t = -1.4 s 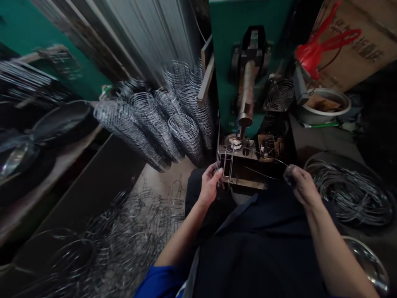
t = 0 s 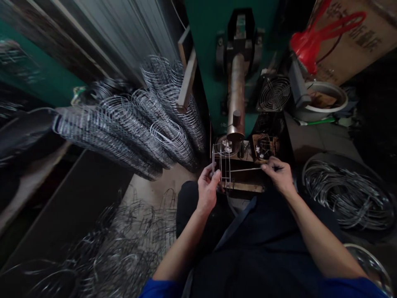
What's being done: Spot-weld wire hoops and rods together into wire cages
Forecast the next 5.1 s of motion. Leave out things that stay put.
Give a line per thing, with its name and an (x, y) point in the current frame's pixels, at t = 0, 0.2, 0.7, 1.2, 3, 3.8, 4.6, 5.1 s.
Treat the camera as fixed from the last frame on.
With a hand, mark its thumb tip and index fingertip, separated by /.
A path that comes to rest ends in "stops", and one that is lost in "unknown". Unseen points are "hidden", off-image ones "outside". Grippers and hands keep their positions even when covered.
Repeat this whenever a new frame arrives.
wire cage frame: (223, 166) (224, 163) (226, 158) (227, 152) hidden (225, 167) (226, 163) (226, 162)
curved wire rod: (244, 170) (245, 166) (243, 159) (245, 154) hidden hidden hidden hidden
curved wire rod: hidden hidden hidden hidden hidden (261, 156) (243, 167) (243, 165)
left hand: (220, 170)/(216, 164) (221, 168)/(217, 161) (221, 161)/(219, 155) (222, 154)/(221, 151) unknown
right hand: (261, 164)/(275, 174) (260, 160)/(274, 170) (260, 154)/(272, 162) (260, 149)/(273, 158) (332, 209)/(333, 206) (282, 156)/(289, 166) (254, 153)/(268, 161) (253, 151)/(265, 159)

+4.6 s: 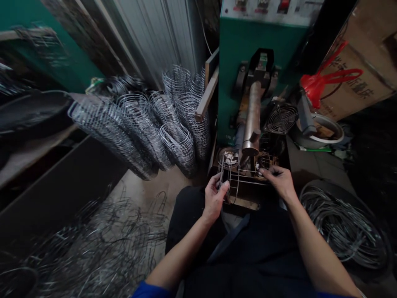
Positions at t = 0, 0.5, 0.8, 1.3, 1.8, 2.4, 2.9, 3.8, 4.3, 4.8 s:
wire cage frame: (232, 175) (232, 174) (232, 175) (233, 173) (238, 184) (237, 228) (238, 185) (238, 173) stops
left hand: (228, 182)/(224, 174) (228, 180)/(224, 172) (229, 178)/(224, 172) (230, 176)/(226, 170) (226, 187)/(220, 177) (225, 248)/(226, 236) (226, 195)/(223, 184) (234, 187)/(227, 174) (235, 185)/(228, 173) (233, 183)/(226, 170)
right hand: (260, 170)/(272, 179) (259, 168)/(269, 177) (259, 166)/(270, 176) (259, 165)/(271, 174) (277, 183)/(277, 188) (266, 222)/(267, 220) (276, 178)/(280, 185) (268, 169)/(275, 176) (269, 167)/(275, 173) (269, 174)/(270, 181)

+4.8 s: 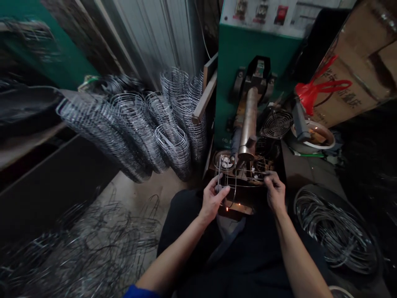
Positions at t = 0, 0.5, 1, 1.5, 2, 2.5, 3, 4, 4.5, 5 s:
wire cage frame: (236, 179) (235, 174) (237, 170) (238, 181) (238, 259) (240, 246) (239, 230) (237, 222) (238, 224) (235, 234)
left hand: (229, 187)/(222, 174) (228, 181)/(221, 169) (230, 176)/(224, 165) (223, 185)/(225, 181) (221, 218)/(220, 203) (231, 195)/(234, 191) (228, 180)/(231, 178) (224, 173)/(227, 175) (225, 172)/(225, 177) (225, 183)/(226, 186)
right hand: (265, 179)/(266, 185) (260, 173)/(265, 182) (261, 168)/(266, 177) (278, 184)/(275, 178) (245, 212)/(242, 209) (253, 198)/(250, 189) (250, 182)/(248, 175) (247, 175)/(245, 169) (247, 174)/(245, 172) (251, 186)/(248, 181)

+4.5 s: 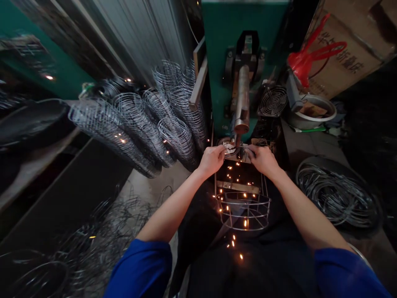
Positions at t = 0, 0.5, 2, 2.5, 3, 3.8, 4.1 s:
wire cage frame: (242, 193) (240, 200) (244, 246) (229, 244) (242, 237) (252, 228) (254, 226)
metal cutting pliers: (288, 182) (288, 182) hidden hidden (282, 237) (261, 218) (265, 226)
left hand: (225, 151)/(226, 155) (226, 159)/(228, 162) (253, 207)/(250, 209) (247, 225)/(245, 216) (241, 210)/(239, 215) (251, 218)/(249, 225) (255, 224)/(252, 232)
right hand: (246, 151)/(244, 150) (251, 160)/(248, 157) unknown

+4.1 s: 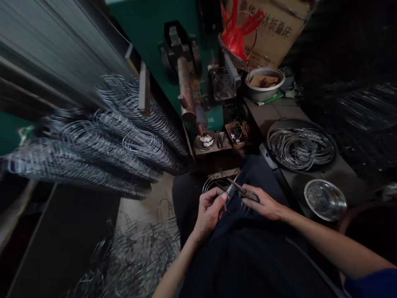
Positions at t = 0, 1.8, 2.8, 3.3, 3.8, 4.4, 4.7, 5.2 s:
wire cage frame: (227, 195) (230, 183) (229, 197) (227, 194) (229, 194) (229, 194) (227, 193) (219, 179)
metal cutting pliers: (244, 192) (283, 162) (263, 160) (263, 160) (263, 160) (263, 160) hidden hidden
left hand: (226, 193)/(228, 201) (212, 176)/(212, 165) (207, 172)/(208, 168) (207, 171)/(210, 170) (208, 172)/(209, 166) (209, 171)/(211, 169) (207, 169)/(209, 170) (192, 149)/(194, 152)
right hand: (242, 200)/(242, 200) (279, 164)/(280, 161) (228, 164)/(222, 160) (226, 164)/(222, 162) (228, 164)/(223, 161) (227, 165)/(222, 163) (225, 162)/(220, 161) (212, 142)/(207, 140)

